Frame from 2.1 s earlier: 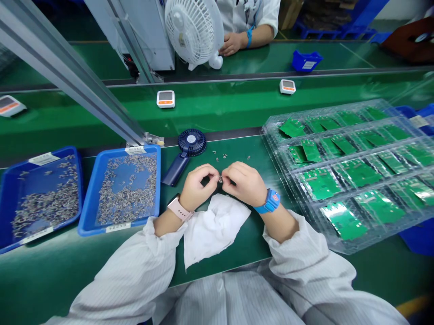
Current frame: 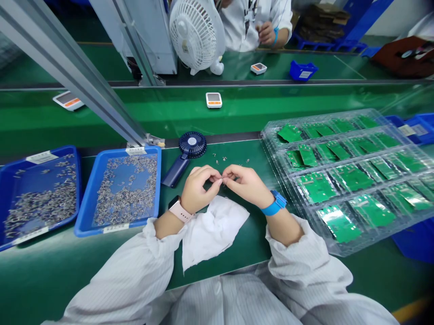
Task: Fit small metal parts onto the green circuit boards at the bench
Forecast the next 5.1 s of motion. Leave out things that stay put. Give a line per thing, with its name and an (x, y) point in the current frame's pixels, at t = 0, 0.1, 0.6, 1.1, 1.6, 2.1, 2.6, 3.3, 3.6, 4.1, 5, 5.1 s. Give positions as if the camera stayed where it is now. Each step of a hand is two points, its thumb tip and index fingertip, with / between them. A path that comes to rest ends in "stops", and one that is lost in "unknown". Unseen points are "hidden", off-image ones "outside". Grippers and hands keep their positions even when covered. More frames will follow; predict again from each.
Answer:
right hand: (224, 180)/(223, 181) (224, 179)/(224, 180) (226, 177)/(231, 185) (226, 178)/(228, 185) (227, 177)/(228, 183) (227, 180)/(230, 185) (223, 176)/(225, 178) (225, 183)/(228, 190) (227, 184)/(231, 191) (226, 181)/(221, 179) stops

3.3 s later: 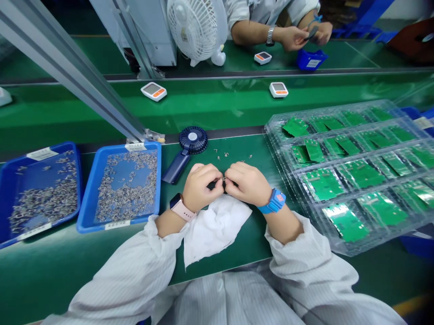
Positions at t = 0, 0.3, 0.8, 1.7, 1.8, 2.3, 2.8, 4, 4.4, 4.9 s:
small tangled bunch of silver metal parts: (224, 181) (224, 183) (224, 175) stops
left hand: (220, 180)/(221, 184) (220, 181)/(222, 186) (220, 176)/(222, 178) (220, 176)/(221, 177) (219, 175)/(220, 177) (218, 173)/(221, 175) (218, 173)/(221, 174) (218, 173)/(221, 175) (219, 176)/(220, 179) (219, 176)/(221, 179)
right hand: (227, 180)/(229, 186) (229, 181)/(233, 188) (228, 178)/(223, 175) (227, 175)/(224, 174) (226, 176)/(224, 175) (227, 177)/(223, 171) (224, 177)/(226, 172) (225, 176)/(226, 176) (226, 175)/(228, 175) (224, 178)/(227, 181)

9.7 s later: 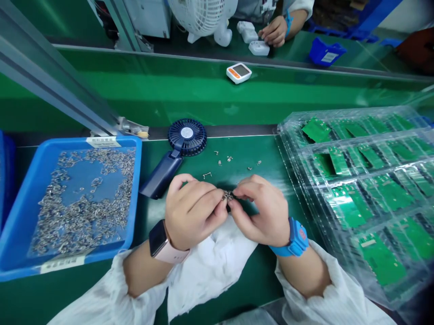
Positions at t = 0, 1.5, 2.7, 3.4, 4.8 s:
small tangled bunch of silver metal parts: (228, 195) (229, 193) (232, 188) (231, 187) (236, 183)
left hand: (221, 196)/(223, 201) (221, 195)/(225, 196) (223, 189)/(227, 191) (220, 189)/(227, 190) (223, 187)/(227, 179)
right hand: (232, 200)/(231, 198) (239, 200)/(236, 200) (236, 189)/(237, 191) (234, 190)/(235, 193) (241, 184)/(241, 187)

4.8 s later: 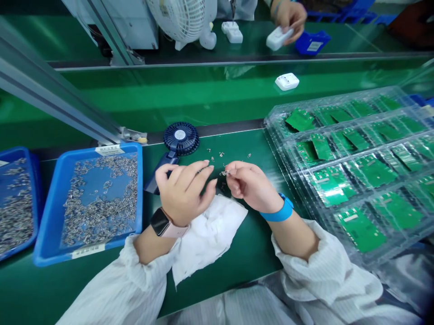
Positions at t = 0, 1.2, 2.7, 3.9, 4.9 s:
left hand: (214, 179)/(216, 171) (202, 179)/(208, 174) (202, 180)/(208, 175) (213, 180)/(217, 178) (212, 177)/(217, 176)
right hand: (228, 174)/(229, 177) (256, 174)/(253, 176) (245, 180)/(237, 178) (226, 184)/(223, 183) (221, 176)/(223, 176)

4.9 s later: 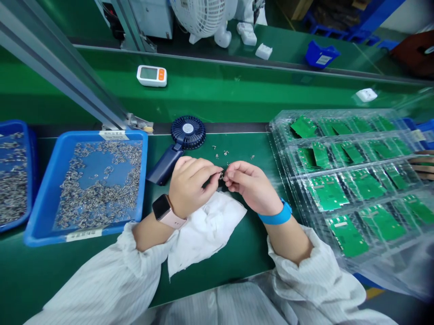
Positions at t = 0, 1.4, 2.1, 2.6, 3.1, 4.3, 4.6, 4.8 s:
left hand: (217, 173)/(222, 173) (215, 172)/(219, 170) (163, 252)/(172, 243) (195, 312)/(206, 292) (202, 173)/(200, 168) (218, 177)/(228, 166) (216, 177)/(227, 165) (217, 177)/(225, 169)
right hand: (227, 173)/(228, 174) (244, 165)/(238, 163) (187, 251)/(190, 214) (202, 248)/(215, 215) (229, 293)/(238, 257) (260, 296)/(253, 280) (269, 284)/(262, 266) (268, 275)/(259, 257)

